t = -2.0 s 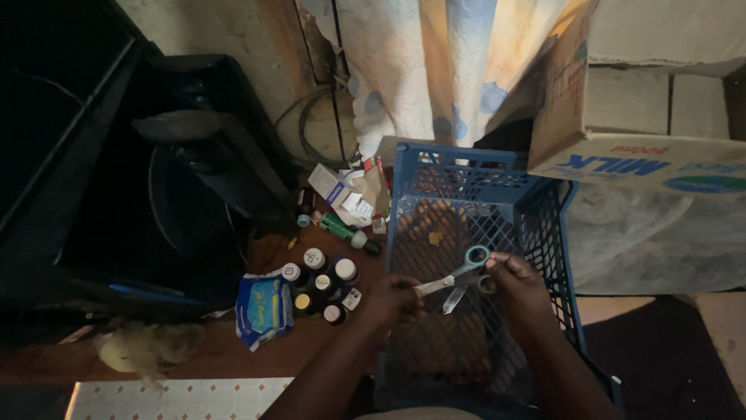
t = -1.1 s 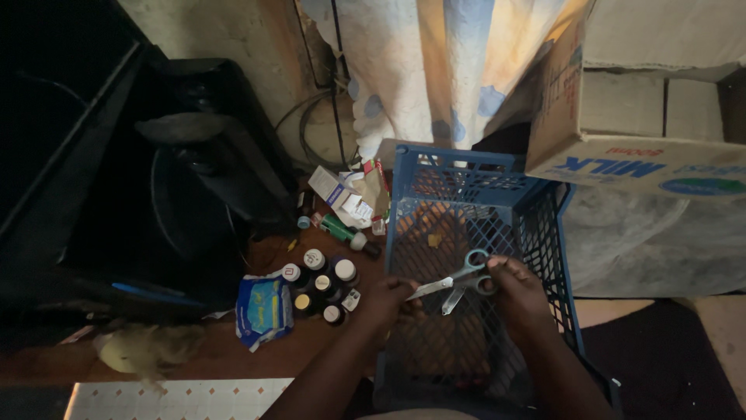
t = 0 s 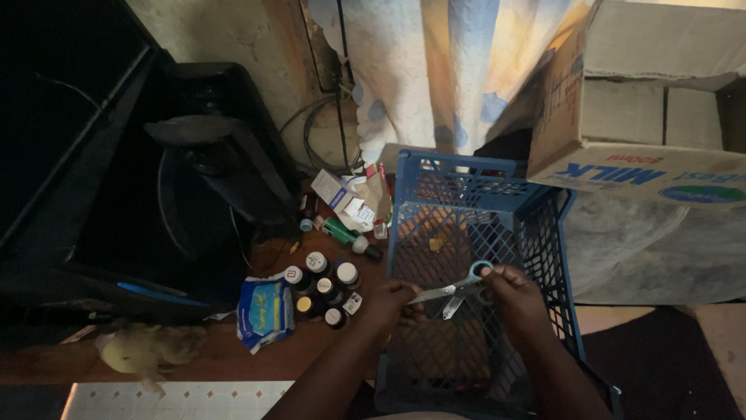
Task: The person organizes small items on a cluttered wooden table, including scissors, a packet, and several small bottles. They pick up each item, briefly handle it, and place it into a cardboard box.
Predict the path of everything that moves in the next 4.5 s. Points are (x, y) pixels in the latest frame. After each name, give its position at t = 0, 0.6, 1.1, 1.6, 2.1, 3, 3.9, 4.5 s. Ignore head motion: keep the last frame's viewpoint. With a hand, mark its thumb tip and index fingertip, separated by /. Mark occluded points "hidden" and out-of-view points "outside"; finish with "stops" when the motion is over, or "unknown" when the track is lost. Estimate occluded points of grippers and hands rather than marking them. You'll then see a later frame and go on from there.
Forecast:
teal and yellow handled scissors: (455, 288) (458, 288) (453, 284) (455, 290) (456, 291) (427, 282) (365, 350) (364, 341)
left hand: (414, 288)/(419, 292) (414, 289)/(420, 293) (409, 291)/(413, 295) (413, 292)/(415, 296) (414, 293)/(416, 297) (408, 301)/(400, 293) (349, 361)/(342, 360) (358, 350)/(362, 356)
right hand: (487, 271)/(480, 280) (493, 275)/(489, 282) (494, 273)/(488, 267) (486, 274)/(483, 280) (481, 275)/(479, 281) (453, 266)/(446, 266) (477, 258)/(473, 257) (457, 297)/(464, 290)

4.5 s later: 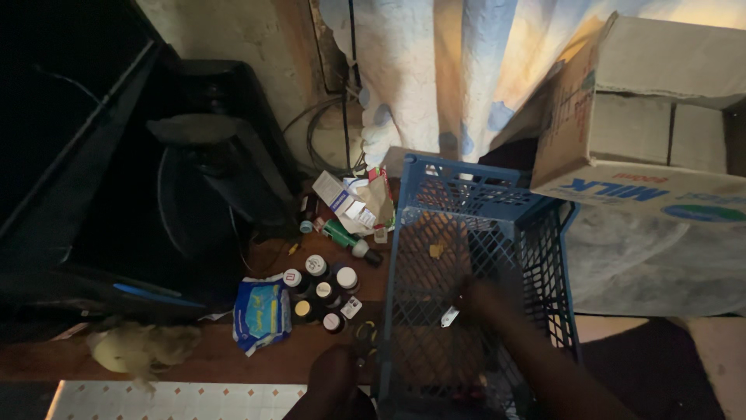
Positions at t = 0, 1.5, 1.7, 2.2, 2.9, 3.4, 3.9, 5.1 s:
teal and yellow handled scissors: (362, 345) (359, 330) stops
metal nail clipper: (451, 315) (440, 310) (438, 309) (439, 308) (432, 310) (435, 305) (431, 297) (436, 302)
left hand: (356, 355)/(360, 361) (425, 311)/(429, 303) (424, 310)/(427, 302) (420, 305)/(422, 303) (412, 303)/(417, 303) (410, 298)/(414, 300) (406, 296)/(412, 297) (416, 302)/(421, 304)
right hand: (457, 302)/(463, 296) (447, 315)/(445, 301) (444, 316)/(444, 306) (443, 317)/(438, 304) (458, 327)/(456, 315) (466, 313)/(460, 305) (481, 293)/(465, 299) (444, 309)/(443, 296)

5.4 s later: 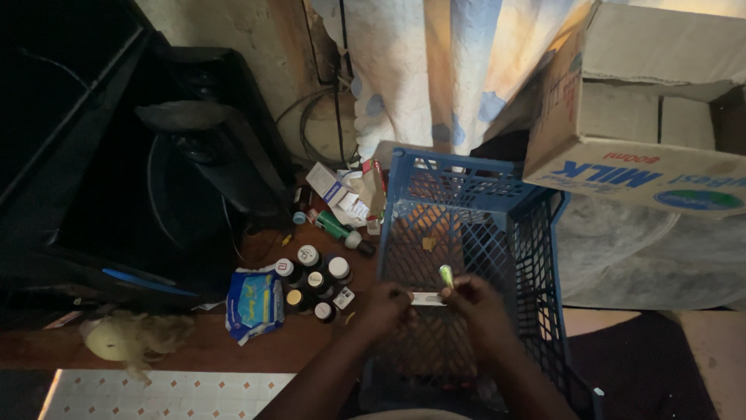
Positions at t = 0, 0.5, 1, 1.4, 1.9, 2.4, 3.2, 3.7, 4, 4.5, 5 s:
left hand: (411, 295)/(414, 300) (414, 296)/(415, 302) (406, 292)/(409, 294) (405, 290)/(408, 293) (413, 293)/(413, 294) (413, 297)/(415, 295) (417, 298)/(418, 298) (422, 311)/(421, 308) (417, 299)/(419, 303) stops
right hand: (444, 294)/(447, 290) (447, 290)/(462, 295) (426, 320)/(425, 293) (433, 322)/(429, 294) (430, 307)/(428, 301) (438, 297)/(433, 290) (462, 280)/(445, 284) (465, 279)/(452, 279) (462, 283)/(453, 283) (457, 285)/(452, 284) (433, 309)/(426, 297)

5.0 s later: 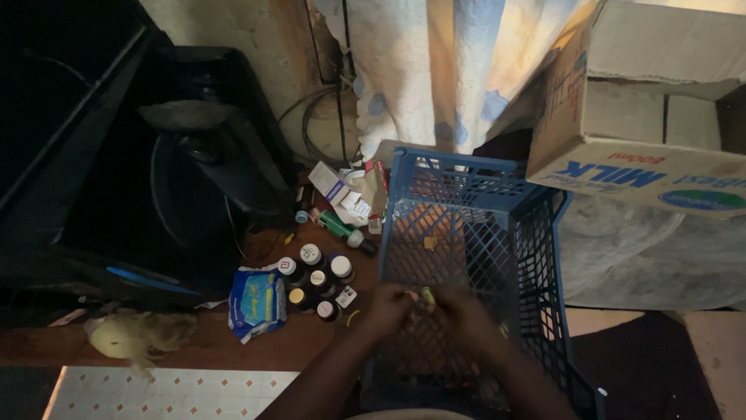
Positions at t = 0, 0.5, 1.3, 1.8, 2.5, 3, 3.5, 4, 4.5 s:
metal nail clipper: (423, 299) (423, 301) (424, 291) (421, 278) (384, 272) (316, 354) (331, 345) (325, 341) (323, 341)
left hand: (417, 295)/(420, 301) (420, 287)/(417, 305) (415, 289)/(415, 285) (411, 280)/(411, 272) (368, 270)/(375, 266) (298, 354)/(305, 355) (324, 347)/(322, 343) (324, 349)/(311, 335) (380, 305)/(375, 305)
right hand: (434, 309)/(427, 296) (427, 313)/(420, 298) (440, 289)/(436, 286) (440, 280)/(437, 287) (403, 278)/(400, 264) (390, 289)/(386, 281) (492, 297)/(494, 290) (466, 387)/(472, 379) (462, 383)/(464, 376)

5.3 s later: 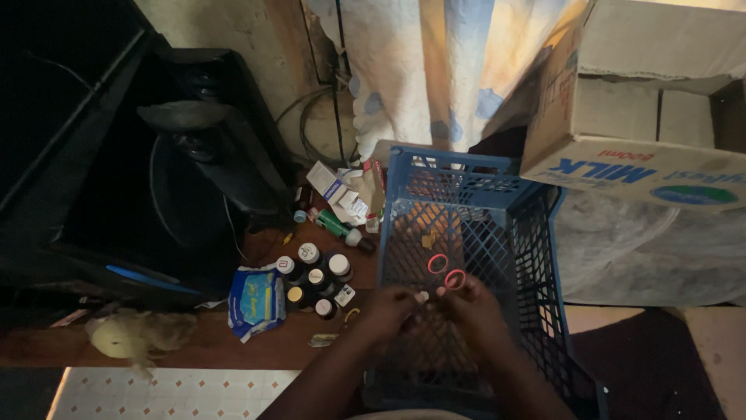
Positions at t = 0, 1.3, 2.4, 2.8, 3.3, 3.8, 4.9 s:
red and black handled scissors: (435, 286) (426, 303) (417, 291) (416, 287) (415, 285) (426, 280) (434, 266)
left hand: (421, 296)/(422, 304) (407, 288)/(410, 292) (410, 287)/(416, 293) (409, 290)/(415, 294) (408, 288)/(412, 295) (407, 291)/(412, 294) (410, 280)/(412, 277)
right hand: (443, 290)/(443, 285) (440, 320)/(440, 295) (432, 322)/(431, 306) (435, 320)/(433, 304) (432, 317)/(429, 303) (436, 311)/(437, 296) (442, 297)/(447, 277)

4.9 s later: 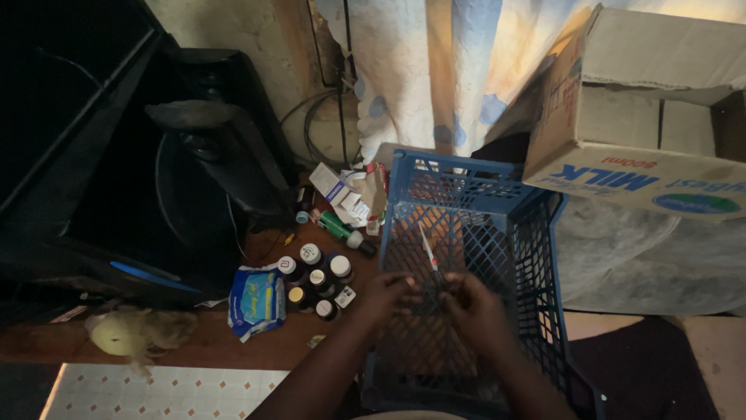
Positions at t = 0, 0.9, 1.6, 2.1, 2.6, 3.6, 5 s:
red and black handled scissors: (435, 266) (415, 275) (410, 279) (406, 285) (411, 286) (422, 281) (415, 285)
left hand: (411, 280)/(412, 277) (411, 262)/(414, 259) (393, 266)/(396, 259) (386, 274)/(388, 266) (376, 259)/(388, 276) (369, 273)/(375, 272) (367, 281)/(371, 281)
right hand: (443, 297)/(448, 277) (426, 312)/(433, 286) (426, 307)/(435, 277) (430, 315)/(442, 270) (435, 303)/(442, 274) (456, 293)/(454, 285) (459, 285)/(457, 274)

